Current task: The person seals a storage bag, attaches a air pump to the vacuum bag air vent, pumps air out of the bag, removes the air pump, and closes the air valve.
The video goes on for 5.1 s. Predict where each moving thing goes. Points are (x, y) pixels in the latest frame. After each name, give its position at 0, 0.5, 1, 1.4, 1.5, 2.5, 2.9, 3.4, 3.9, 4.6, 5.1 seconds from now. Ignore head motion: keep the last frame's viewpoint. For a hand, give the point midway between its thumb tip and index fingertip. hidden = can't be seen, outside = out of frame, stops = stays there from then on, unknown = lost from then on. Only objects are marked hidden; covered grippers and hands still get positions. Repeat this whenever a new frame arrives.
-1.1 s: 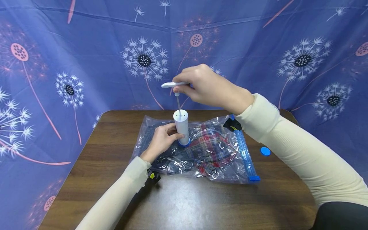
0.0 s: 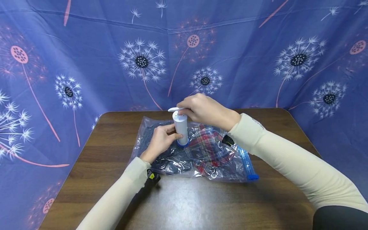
right hand: (181, 112) (179, 111) (181, 102) (178, 78) (178, 74) (176, 78) (182, 106) (185, 110) (185, 108) (176, 54) (175, 69)

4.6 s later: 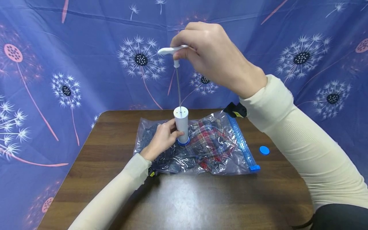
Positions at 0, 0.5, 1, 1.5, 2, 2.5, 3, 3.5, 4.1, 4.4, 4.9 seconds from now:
right hand: (176, 50) (175, 66) (182, 105) (183, 110) (185, 107) (180, 54) (178, 54) (177, 92) (180, 111) (181, 111) (182, 113)

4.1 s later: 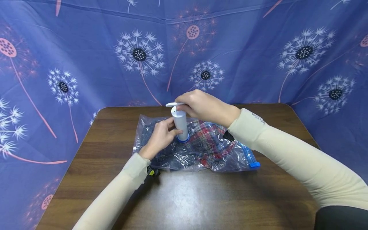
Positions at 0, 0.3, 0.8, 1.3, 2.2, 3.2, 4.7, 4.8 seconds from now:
left hand: (186, 125) (186, 125) (186, 125) (179, 133) (173, 143) unknown
right hand: (179, 107) (180, 108) (181, 110) (179, 110) (181, 110) (182, 125) (180, 129) (180, 129)

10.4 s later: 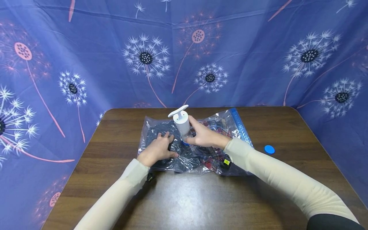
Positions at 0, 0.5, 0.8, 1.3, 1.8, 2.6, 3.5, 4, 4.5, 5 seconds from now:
white hand air pump: (183, 125) (182, 125) (183, 125) (182, 125) (182, 125) (184, 125) (184, 123) (187, 118) (212, 112) (259, 107)
right hand: (185, 127) (184, 128) (185, 126) (187, 123) (182, 126) (184, 126) (186, 123) (189, 119) (214, 113) (260, 108)

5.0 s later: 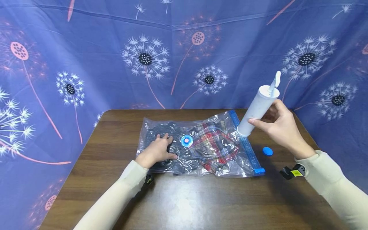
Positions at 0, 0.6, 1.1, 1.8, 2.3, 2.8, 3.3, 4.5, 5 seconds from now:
white hand air pump: (258, 109) (274, 107) (271, 116) (268, 130) stops
round blue valve cap: (268, 151) (268, 151) (268, 151) (268, 151) (268, 151) (265, 152) (263, 152) (226, 136) (198, 139)
right hand: (259, 110) (279, 106) (276, 110) (275, 126) (272, 132) (267, 152) (266, 153) (227, 138) (198, 143)

